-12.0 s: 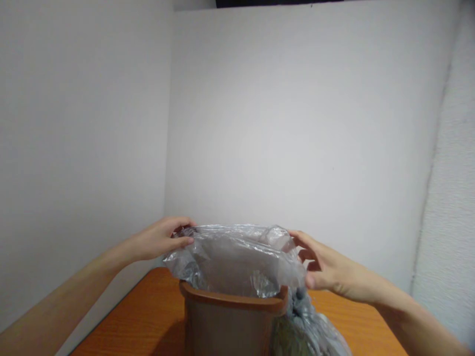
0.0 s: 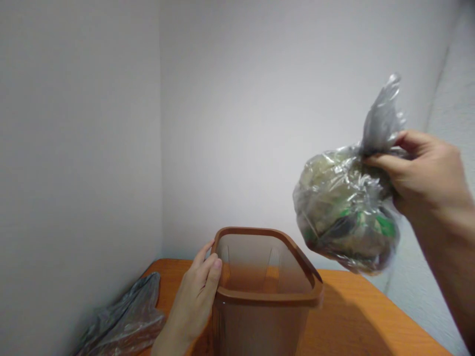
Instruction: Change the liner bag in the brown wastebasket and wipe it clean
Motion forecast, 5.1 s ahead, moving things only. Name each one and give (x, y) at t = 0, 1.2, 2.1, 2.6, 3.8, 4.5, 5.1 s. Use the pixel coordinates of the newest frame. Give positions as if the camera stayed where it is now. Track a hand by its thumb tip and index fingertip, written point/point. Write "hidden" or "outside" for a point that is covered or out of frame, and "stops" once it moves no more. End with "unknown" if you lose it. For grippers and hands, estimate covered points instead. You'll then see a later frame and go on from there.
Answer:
clear plastic bag filled with trash: (349, 206) (263, 277) (268, 274) (275, 279) (269, 270) stops
brown wastebasket: (265, 299) (269, 314) stops
left hand: (219, 260)/(224, 281) (257, 248)/(263, 244) (257, 243)/(257, 246) (277, 255)/(276, 248) (258, 227)/(254, 233) unknown
right hand: (365, 157)/(373, 149) (275, 255)/(266, 245) (287, 243)/(289, 245) (291, 237)/(295, 244) (294, 243)/(291, 232) (310, 242)/(308, 251) (322, 254)/(319, 253)

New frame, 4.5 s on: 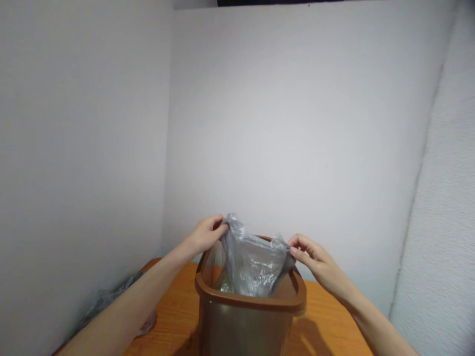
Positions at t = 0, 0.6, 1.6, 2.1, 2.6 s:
clear plastic bag filled with trash: (251, 271) (248, 270) (244, 288) (246, 297) (241, 292)
right hand: (290, 247)/(289, 256) (296, 258)/(295, 257) (311, 321)/(300, 312) unknown

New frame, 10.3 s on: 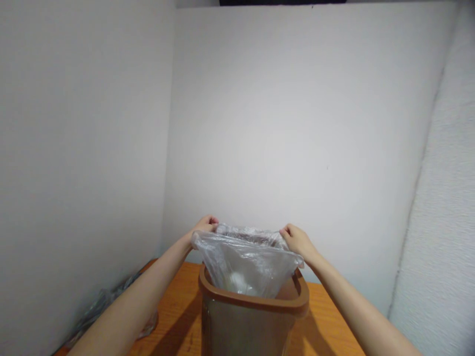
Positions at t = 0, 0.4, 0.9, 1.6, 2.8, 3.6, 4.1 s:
clear plastic bag filled with trash: (247, 266) (250, 265) (250, 267) (252, 267) (247, 269) (245, 278) (251, 273)
left hand: (224, 221)/(224, 220) (200, 216)/(197, 213) (192, 243)/(191, 244) (189, 271)/(201, 255) (244, 215)/(245, 227) (263, 246)/(260, 250) (260, 258)/(254, 265)
right hand: (279, 231)/(279, 229) (308, 234)/(310, 242) (308, 264)/(318, 282) (317, 301)/(302, 267) (260, 223)/(268, 231) (244, 238)/(240, 245) (258, 223)/(258, 233)

